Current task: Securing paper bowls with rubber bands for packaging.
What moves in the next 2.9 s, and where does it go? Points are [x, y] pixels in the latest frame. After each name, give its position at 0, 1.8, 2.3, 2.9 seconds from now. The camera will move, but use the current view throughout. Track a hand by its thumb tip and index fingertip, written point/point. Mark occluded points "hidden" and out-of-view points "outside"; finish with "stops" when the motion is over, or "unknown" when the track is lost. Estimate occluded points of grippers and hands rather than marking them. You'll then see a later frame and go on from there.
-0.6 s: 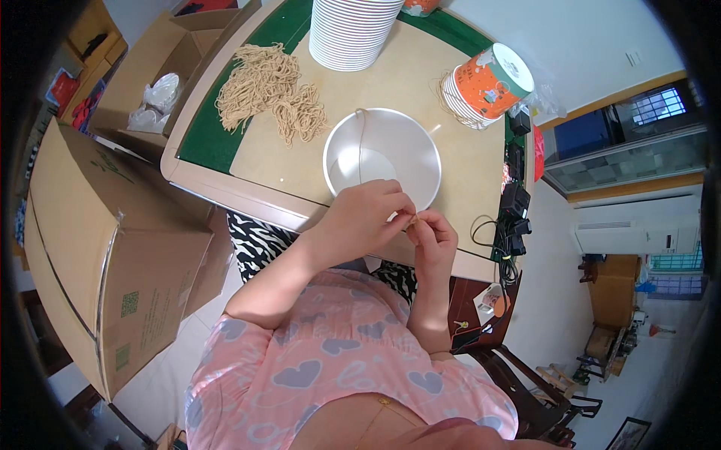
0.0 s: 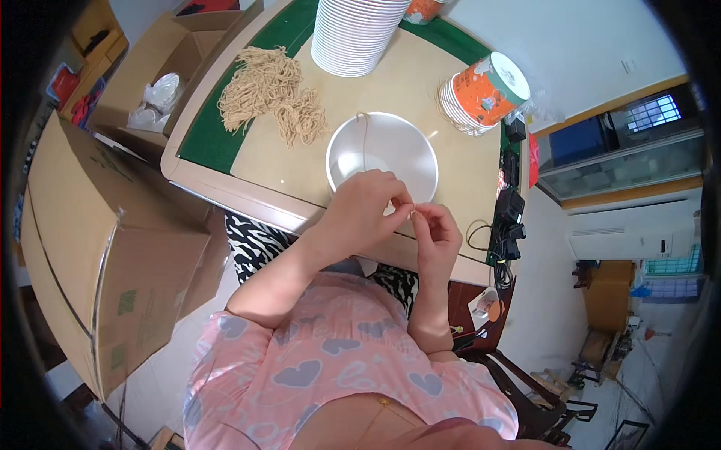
left hand: [406, 208]/[403, 203] [416, 194]/[410, 192] [412, 190]/[412, 187] [413, 193]/[408, 192]

